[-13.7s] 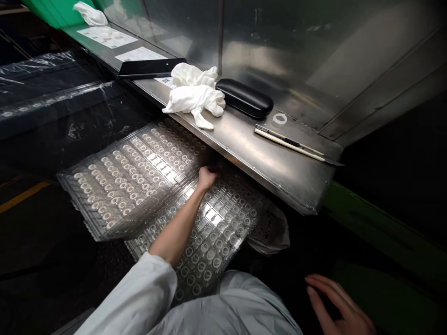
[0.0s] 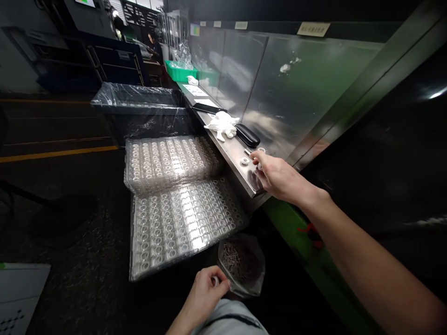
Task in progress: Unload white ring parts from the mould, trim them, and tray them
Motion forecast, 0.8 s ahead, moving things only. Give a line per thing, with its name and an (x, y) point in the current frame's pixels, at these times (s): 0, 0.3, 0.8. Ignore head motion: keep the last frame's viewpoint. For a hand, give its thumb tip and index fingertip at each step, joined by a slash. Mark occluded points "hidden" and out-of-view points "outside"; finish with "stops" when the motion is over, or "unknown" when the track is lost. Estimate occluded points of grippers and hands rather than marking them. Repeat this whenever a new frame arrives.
pair of small white rings: (216, 280) (204, 282) (205, 279)
left hand: (229, 281)/(226, 287) (218, 279)/(214, 289) (220, 277)/(215, 285)

